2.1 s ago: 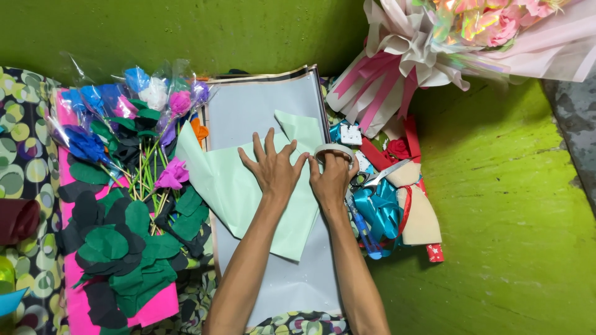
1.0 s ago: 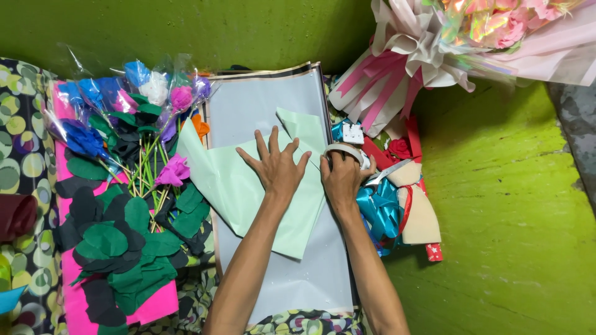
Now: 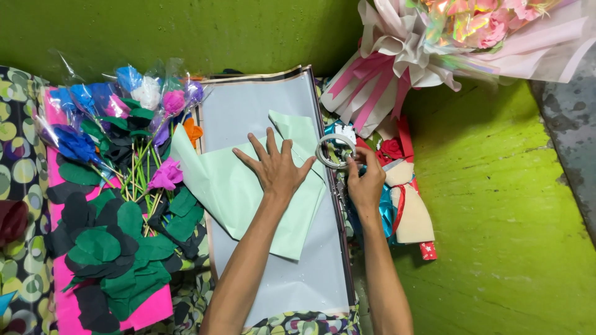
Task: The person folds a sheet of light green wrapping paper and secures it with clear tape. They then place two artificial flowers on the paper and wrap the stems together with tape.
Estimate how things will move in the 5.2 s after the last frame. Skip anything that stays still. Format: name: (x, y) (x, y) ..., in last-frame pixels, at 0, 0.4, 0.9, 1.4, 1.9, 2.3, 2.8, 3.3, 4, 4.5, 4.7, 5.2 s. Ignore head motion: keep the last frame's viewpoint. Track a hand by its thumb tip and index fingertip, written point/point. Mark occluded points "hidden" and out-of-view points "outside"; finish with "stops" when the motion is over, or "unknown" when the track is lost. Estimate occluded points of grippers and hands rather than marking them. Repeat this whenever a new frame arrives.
roll of clear tape: (336, 151) (327, 152) (319, 148) (316, 144) (312, 141) (311, 140) (312, 139) (313, 139) (312, 139) (310, 139) (310, 140) (305, 134)
black-handled scissors: (389, 166) (389, 166) (389, 166) (389, 166) (376, 168) (376, 167) (383, 167) (343, 195) (322, 184) (336, 184) (354, 180) (346, 169)
left hand: (311, 160)/(289, 145) (312, 160)/(290, 145) (314, 162)/(302, 143) (305, 141)/(307, 149) (300, 139)/(305, 149) (299, 138)/(305, 149) (298, 138)/(304, 149) (298, 139)/(304, 149) (298, 139)/(305, 149) (297, 139)/(304, 149) (297, 139)/(304, 149) (294, 134)/(305, 147)
right hand: (349, 160)/(355, 149) (342, 152)/(340, 141) (330, 145)/(322, 136) (327, 140)/(326, 126) (356, 175)/(368, 187) (356, 176)/(372, 187) (385, 185)/(395, 184) (343, 218)/(363, 220) (322, 205)/(337, 210) (342, 206)/(353, 208) (358, 203)/(366, 201) (321, 176)/(323, 166)

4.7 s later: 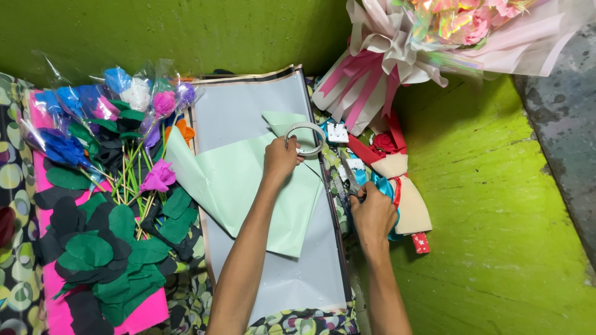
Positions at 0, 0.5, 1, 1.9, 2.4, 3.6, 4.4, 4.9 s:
light green wrapping paper: (247, 184) (247, 184) (247, 184) (257, 182) (255, 185) (266, 181) (254, 182) (251, 179)
roll of clear tape: (304, 140) (300, 135) (297, 134) (367, 155) stops
left hand: (292, 140)/(299, 149) (289, 134)/(300, 147) (287, 135)/(299, 147) (274, 233)/(287, 217) (269, 251)/(270, 246) (235, 210)/(229, 200) (223, 203)/(187, 184) (300, 202)/(297, 199)
right hand: (354, 201)/(362, 199) (316, 175)/(318, 165) (305, 169)/(314, 158) (366, 151)/(372, 149) (327, 170)/(330, 155) (333, 171)/(335, 173) (311, 171)/(320, 170) (344, 189)/(317, 185)

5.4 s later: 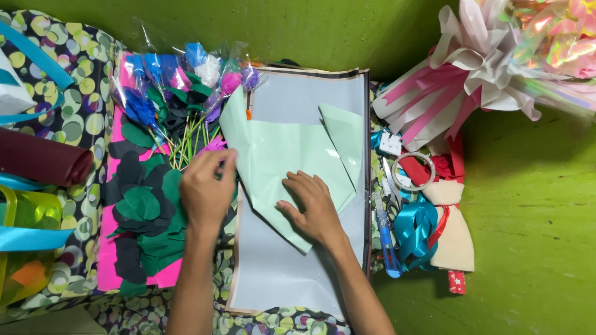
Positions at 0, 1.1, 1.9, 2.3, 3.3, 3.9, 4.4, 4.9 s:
pink flower in clear sleeve: (221, 100) (136, 36) (136, 68) (147, 71) (291, 134) (293, 133) (297, 127) (292, 134)
black flower on a stick: hidden hidden hidden hidden (170, 128) (250, 125) (314, 134) (306, 136)
left hand: (233, 157)/(233, 155) (144, 94)/(143, 97) (139, 134)/(143, 116) (130, 121)/(174, 118) (178, 152)/(171, 148) (233, 125)/(235, 121) (311, 156)/(304, 153) (299, 174)/(293, 169)
right hand: (277, 204)/(283, 183) (282, 200)/(286, 179) (279, 199)/(285, 180) (279, 200)/(285, 180) (297, 189)/(303, 186) (298, 185)/(304, 182) (298, 180)/(298, 176) (309, 173)/(313, 167)

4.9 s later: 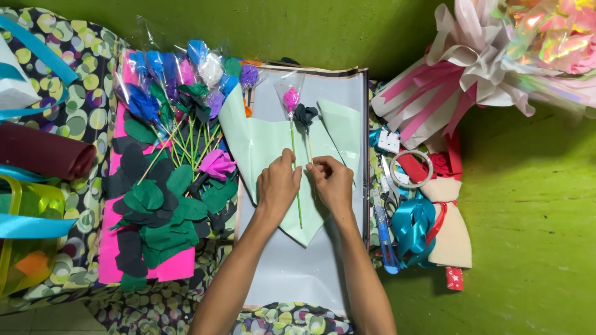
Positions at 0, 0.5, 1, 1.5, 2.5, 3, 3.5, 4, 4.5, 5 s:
pink flower in clear sleeve: (292, 128) (276, 124) (273, 128) (271, 128) (277, 124) stops
black flower on a stick: (306, 130) (295, 124) (287, 120) (285, 121) (290, 119) (290, 119) (289, 125) stops
pink flower in clear sleeve: (187, 81) (187, 81) (187, 81) (187, 81) (190, 87) (144, 43) (304, 112) (302, 126) (297, 122) (297, 119)
left hand: (299, 168)/(293, 163) (287, 163)/(281, 162) (283, 166)/(277, 166) (283, 166)/(277, 167) (190, 117)/(188, 114) (142, 25)/(144, 38) (290, 134)/(291, 133) (291, 175)/(287, 171) stops
right hand: (309, 168)/(312, 161) (295, 160)/(301, 158) (288, 154)/(292, 158) (286, 155)/(291, 160) (294, 162)/(296, 169) (296, 157)/(298, 168) (306, 173)/(305, 174) (300, 170)/(304, 167) (297, 165)/(301, 162) (341, 173)/(340, 170)

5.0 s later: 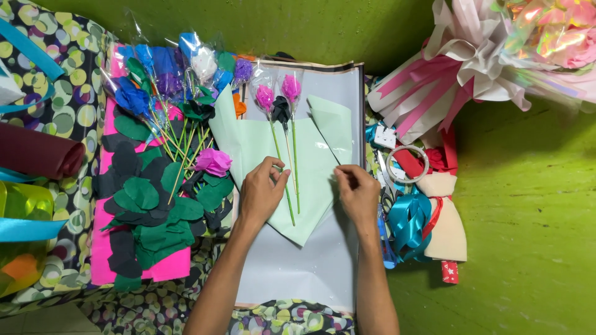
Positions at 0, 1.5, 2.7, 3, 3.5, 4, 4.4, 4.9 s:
roll of clear tape: (407, 164) (328, 184) (313, 175) (318, 174) (315, 171) (330, 173) (325, 166) (318, 161)
left hand: (286, 173)/(282, 170) (325, 202)/(327, 200) (311, 157)/(308, 154) (301, 154)/(301, 157) (302, 169)/(303, 168) (303, 190)/(309, 188) (290, 178)/(290, 174) (280, 172)/(274, 166)
right hand: (337, 170)/(336, 167) (337, 206)/(328, 201) (316, 199)/(312, 195) (326, 198)/(323, 194) (327, 179)/(319, 187) (329, 160)/(334, 157) (338, 150)/(327, 158) (309, 158)/(320, 161)

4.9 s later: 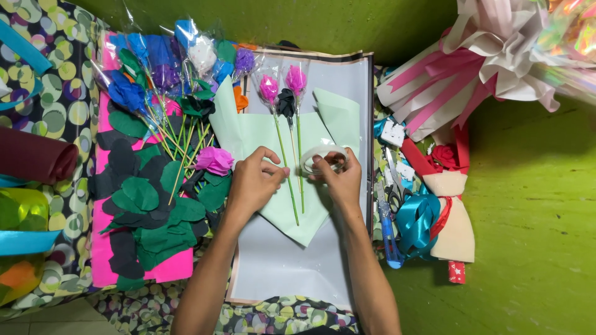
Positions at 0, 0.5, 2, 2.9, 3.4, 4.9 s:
black flower on a stick: (290, 119) (290, 119) (290, 119) (290, 119) (290, 119) (289, 103)
left hand: (285, 172)/(278, 166) (284, 166)/(281, 161) (290, 166)/(285, 154) (287, 158)/(277, 155) (296, 169)/(280, 153) (291, 155)/(288, 163)
right hand: (315, 156)/(326, 159) (305, 156)/(339, 152) (301, 155)/(338, 150) (312, 153)/(340, 140) (310, 154)/(338, 141) (312, 154)/(338, 137)

